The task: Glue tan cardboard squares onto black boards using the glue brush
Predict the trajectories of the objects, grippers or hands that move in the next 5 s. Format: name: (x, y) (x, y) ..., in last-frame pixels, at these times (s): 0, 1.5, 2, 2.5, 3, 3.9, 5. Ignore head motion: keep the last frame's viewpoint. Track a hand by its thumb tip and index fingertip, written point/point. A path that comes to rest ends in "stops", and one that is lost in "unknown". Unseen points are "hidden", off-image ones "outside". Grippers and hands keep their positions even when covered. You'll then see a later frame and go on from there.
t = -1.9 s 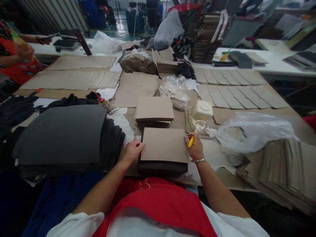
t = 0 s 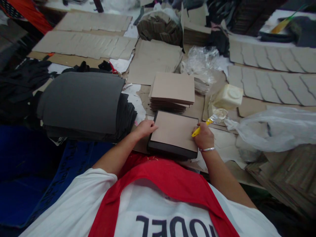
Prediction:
yellow-handled glue brush: (203, 126) (204, 127) (203, 128) (208, 127) (216, 130) (182, 113) (206, 140)
left hand: (157, 126)/(152, 130) (156, 128)/(155, 122) (156, 129)/(155, 122) (158, 129)/(156, 122) (159, 129)/(155, 120) (181, 145)/(183, 134) (190, 149)/(189, 136)
right hand: (196, 128)/(197, 125) (196, 129)/(199, 125) (195, 129)/(199, 125) (198, 128)/(200, 125) (207, 130)/(209, 127) (183, 108)/(179, 112) (202, 141)/(201, 138)

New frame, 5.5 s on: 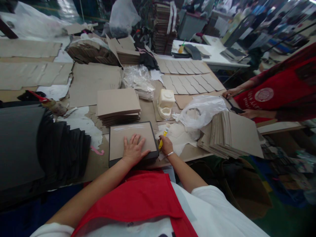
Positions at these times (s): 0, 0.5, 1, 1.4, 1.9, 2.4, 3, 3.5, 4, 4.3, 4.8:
yellow-handled glue brush: (163, 138) (169, 127) (154, 123) (151, 122) (152, 122) (148, 127) (117, 136) (136, 132) (160, 133) (156, 131) (128, 131)
white paper strip: hidden (154, 137) (131, 126) (131, 127) (137, 126) (131, 126) (131, 126) hidden hidden hidden hidden
black board sheet: (19, 150) (19, 150) (19, 150) (19, 150) (19, 150) (19, 150) outside (87, 151) (133, 143) stops
right hand: (160, 140)/(159, 137) (159, 131)/(164, 125) (148, 124)/(150, 120) (147, 125)/(148, 120) (148, 128)/(145, 121) (146, 134)/(142, 129) (107, 147)/(105, 140) (124, 139)/(130, 133) (154, 135)/(156, 131) (150, 135)/(151, 131) (123, 129)/(125, 131)

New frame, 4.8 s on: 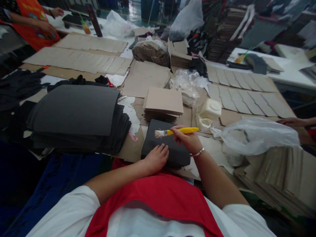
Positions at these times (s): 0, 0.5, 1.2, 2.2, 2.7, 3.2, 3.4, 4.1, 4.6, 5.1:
yellow-handled glue brush: (177, 132) (174, 124) (211, 111) (193, 93) (208, 106) (213, 119) (214, 125) (198, 137) (196, 136) (195, 138)
tan cardboard square: (164, 99) (164, 99) (164, 99) (164, 99) (167, 100) (182, 102) (178, 110) (170, 140) stops
left hand: (165, 158)/(169, 152) (167, 159)/(170, 153) (179, 131)/(179, 124) (173, 113)/(171, 108) (171, 111)/(170, 107) (182, 116)/(178, 109) (179, 126)/(174, 117) (152, 136)/(146, 142) stops
right hand: (175, 129)/(172, 130) (172, 121)/(171, 123) (209, 107)/(202, 108) (191, 92)/(191, 94) (208, 102)/(205, 103) (204, 113)/(208, 112) (204, 120)/(208, 121) (191, 137)/(192, 137) stops

